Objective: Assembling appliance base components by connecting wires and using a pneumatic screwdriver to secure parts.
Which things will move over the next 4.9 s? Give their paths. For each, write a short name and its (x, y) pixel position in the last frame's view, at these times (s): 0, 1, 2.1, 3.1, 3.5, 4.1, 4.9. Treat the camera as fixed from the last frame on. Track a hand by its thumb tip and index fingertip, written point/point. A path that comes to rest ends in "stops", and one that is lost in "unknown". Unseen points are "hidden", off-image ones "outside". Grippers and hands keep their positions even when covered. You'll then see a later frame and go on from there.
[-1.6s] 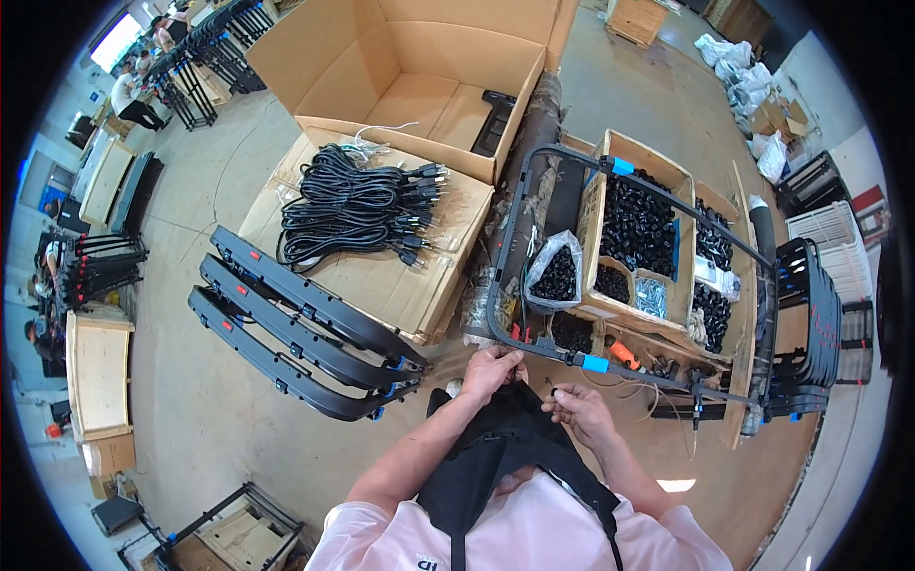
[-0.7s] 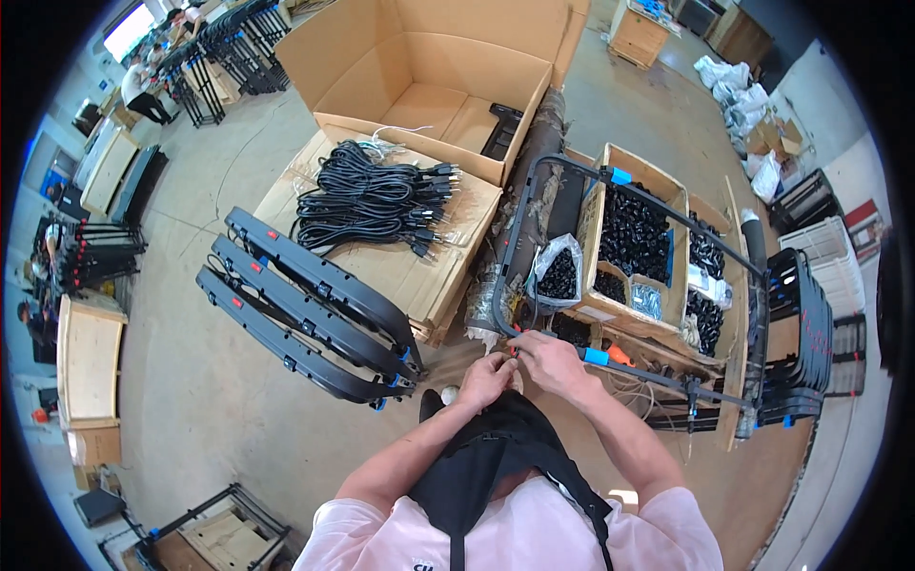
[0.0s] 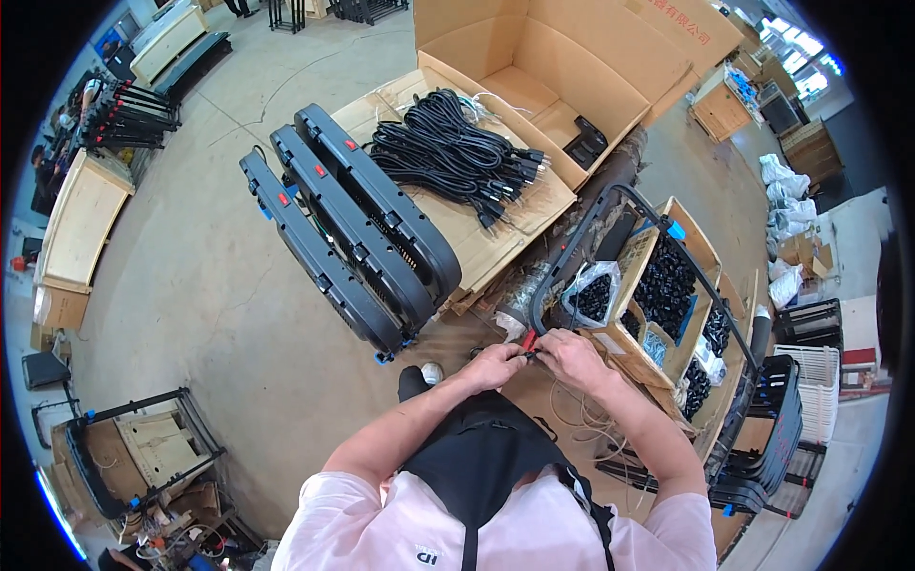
red-handled pliers: (529, 341) (530, 346) (532, 398) (521, 396) (524, 391) (530, 380) (524, 376)
black power cord: (523, 354) (508, 363) (502, 356) (472, 353) (473, 343) (499, 331) (487, 345)
left hand: (523, 362)/(523, 364) (516, 361)/(510, 365) (525, 359)/(524, 365) (524, 349)/(515, 358) (536, 315)/(520, 318) (566, 317)/(550, 310) (564, 317)/(548, 313)
right hand: (543, 359)/(543, 351) (523, 384)/(528, 374) (520, 409)/(531, 401) (505, 418)/(544, 380) (503, 410)/(541, 374) (503, 389)/(542, 364) (507, 399)/(530, 373)

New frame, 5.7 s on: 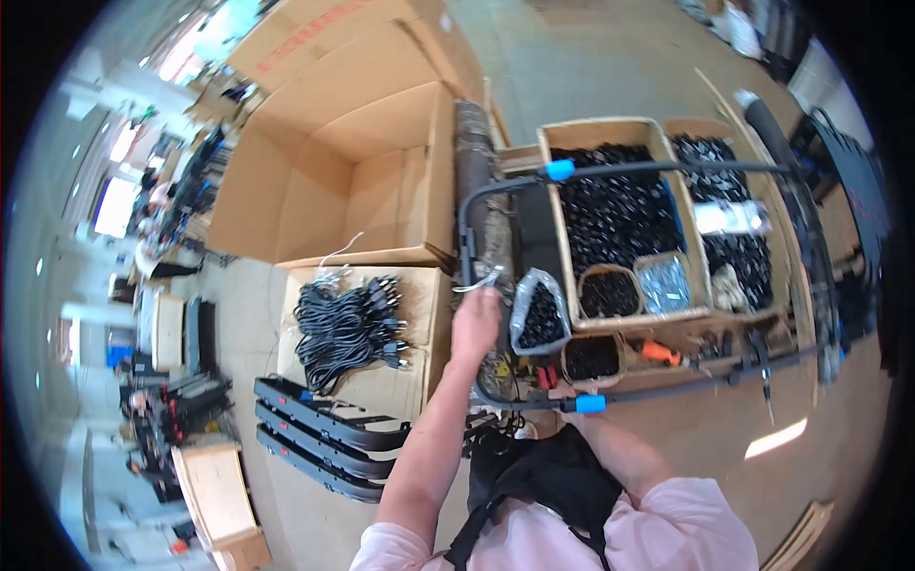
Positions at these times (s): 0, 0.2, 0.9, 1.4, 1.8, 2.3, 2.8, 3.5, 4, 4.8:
black vented plastic cover: (434, 164) (434, 164) (460, 197) (378, 160) (489, 241) (501, 292) (499, 291) (488, 294) stops
orange pneumatic screwdriver: (659, 351) (659, 351) (659, 351) (659, 351) (659, 351) (659, 351) (659, 351) (659, 351) (672, 343) (708, 415)
left hand: (494, 293)/(492, 306) (476, 263)/(464, 282) (452, 239)/(455, 239) (353, 183)/(352, 186) (496, 303)/(512, 300) (484, 363)/(468, 350) (480, 363)/(470, 347) (595, 376)/(595, 367) (597, 381)/(597, 355) (597, 337)/(603, 345)
right hand: (522, 396)/(528, 398) (558, 437)/(564, 437) (694, 444)/(698, 439) (679, 320)/(681, 311) (503, 229)/(492, 225) (518, 278)/(513, 270) (515, 280)/(515, 272) (647, 398)/(641, 405) (656, 337)/(653, 344) (695, 418)/(690, 407)

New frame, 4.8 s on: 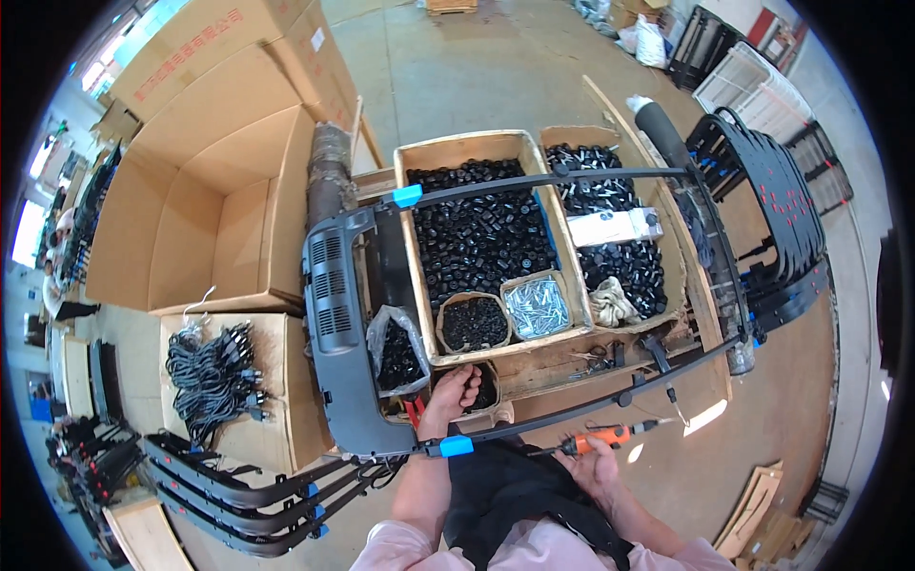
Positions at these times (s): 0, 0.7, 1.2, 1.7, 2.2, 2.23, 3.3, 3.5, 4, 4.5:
orange pneumatic screwdriver: (600, 438) (606, 451) (580, 461) (426, 456) (345, 377) (343, 373) (296, 325) (291, 324) (290, 326) (290, 331)
handful of small black screws: (469, 383) (457, 382) (436, 405) (405, 436) (365, 381) (363, 380) hidden hidden hidden hidden
left hand: (469, 366)/(477, 374) (450, 371)/(462, 364) (452, 419)/(463, 419) (382, 416)/(402, 413) (344, 360)/(360, 354) (343, 359)/(359, 352) (326, 370)/(337, 357) (323, 369)/(317, 356) (339, 365)/(328, 349) (339, 369)/(330, 354)
right hand: (589, 439)/(582, 427) (586, 457)/(599, 423) (560, 461)/(561, 422) (437, 451)/(417, 407) (370, 395)/(350, 348) (367, 392)/(348, 345) (310, 346)/(299, 302) (310, 346)/(294, 307) stops

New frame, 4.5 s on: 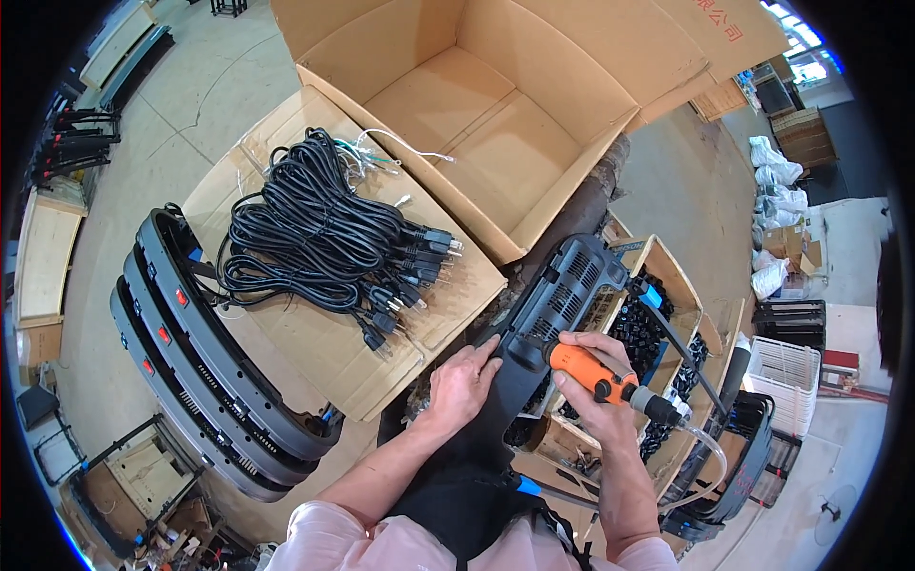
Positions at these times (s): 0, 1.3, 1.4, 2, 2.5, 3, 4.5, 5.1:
orange pneumatic screwdriver: (593, 377) (569, 369) (571, 367) (572, 362) (619, 477) (589, 537) (546, 528) (531, 515)
handful of small black screws: hidden hidden hidden hidden (503, 464) (486, 506) (486, 490) (475, 492)
left hand: (499, 364)/(496, 339) (498, 365)/(497, 341) (499, 364)/(498, 341) (498, 364)/(494, 340) (512, 440)/(521, 448) (494, 484)/(503, 491) (494, 469)/(508, 476) (488, 478)/(493, 482)
right hand: (561, 379)/(580, 340) (539, 371)/(551, 334) (540, 369)/(550, 334) (540, 369)/(552, 334) (593, 482)/(625, 447) (564, 540)/(591, 518) (523, 527)/(545, 509) (510, 514)/(520, 498)

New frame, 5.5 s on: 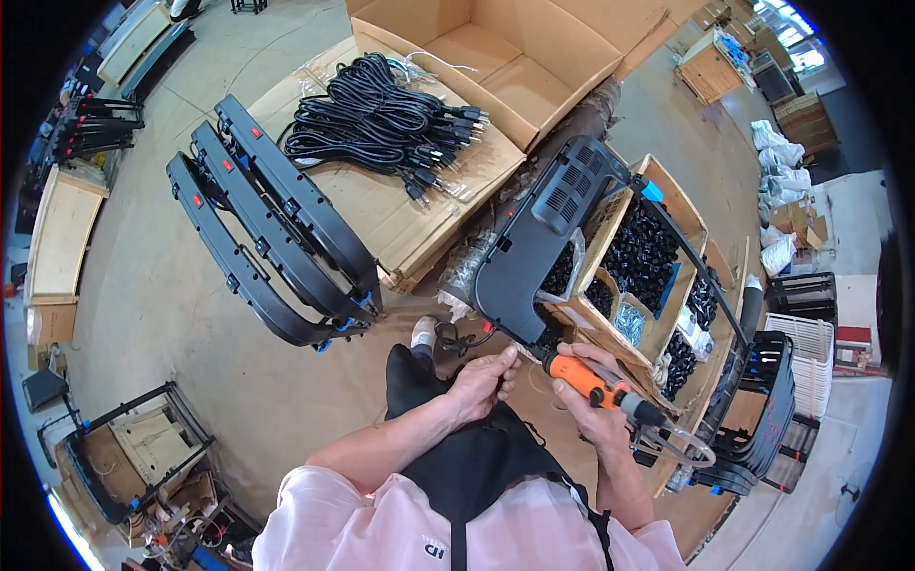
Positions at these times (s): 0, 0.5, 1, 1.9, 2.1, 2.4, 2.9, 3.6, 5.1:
orange pneumatic screwdriver: (588, 381) (573, 378) (543, 351) (576, 338) (580, 321) (577, 309) (543, 278) (531, 272) (672, 174)
handful of small black screws: (502, 380) (501, 364) (497, 371) (489, 337) (495, 319) (493, 311) (496, 326) (483, 320) (616, 229)
left hand: (510, 353)/(519, 365) (502, 333)/(514, 341) (502, 347)/(513, 358) (491, 308)/(503, 317) (497, 287)/(507, 296) (497, 278)/(507, 287) (495, 295)/(513, 303) (488, 296)/(501, 308) (620, 211)/(626, 213)
right hand: (556, 384)/(571, 351) (545, 383)/(559, 348) (519, 354)/(528, 323) (540, 343)/(555, 304) (546, 327)/(563, 289) (543, 316)/(561, 277) (515, 283)/(524, 253) (506, 281)/(514, 251) (658, 174)/(663, 157)

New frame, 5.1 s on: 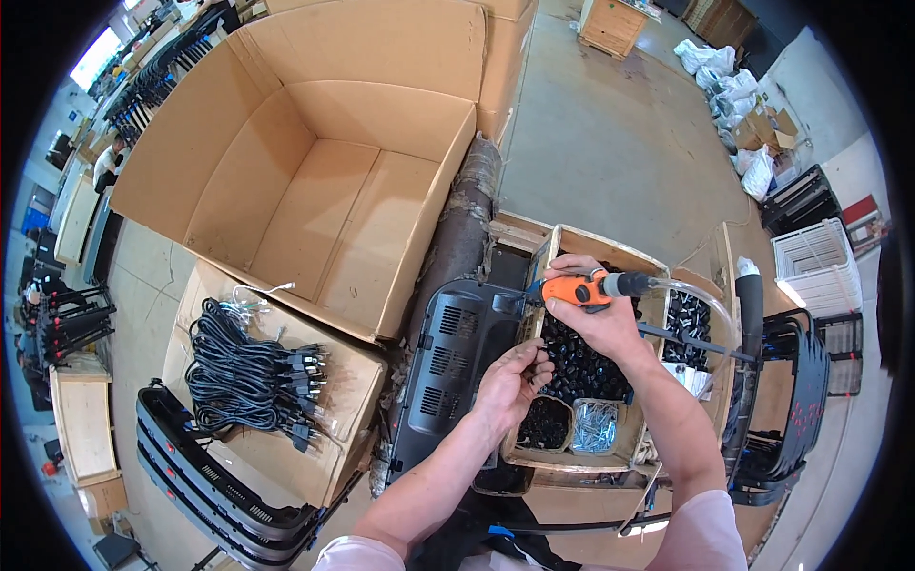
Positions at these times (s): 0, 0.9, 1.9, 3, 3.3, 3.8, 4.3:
orange pneumatic screwdriver: (576, 290) (584, 294) (521, 257) (515, 305) (491, 304) (458, 297) (483, 303)
handful of small black screws: (530, 371) (514, 329) (513, 354) (475, 337) (474, 341) (503, 429) (462, 453)
left hand: (530, 346)/(540, 342) (496, 301)/(511, 302) (501, 328)/(520, 325) (451, 313)/(465, 312) (446, 318)/(463, 313) (484, 406)/(504, 403) (458, 432)/(480, 431)
right hand: (553, 304)/(558, 267) (553, 312)/(558, 266) (496, 281)/(498, 253) (486, 330)/(484, 281) (462, 327)/(461, 281) (437, 321)/(436, 294) (446, 331)/(454, 280)

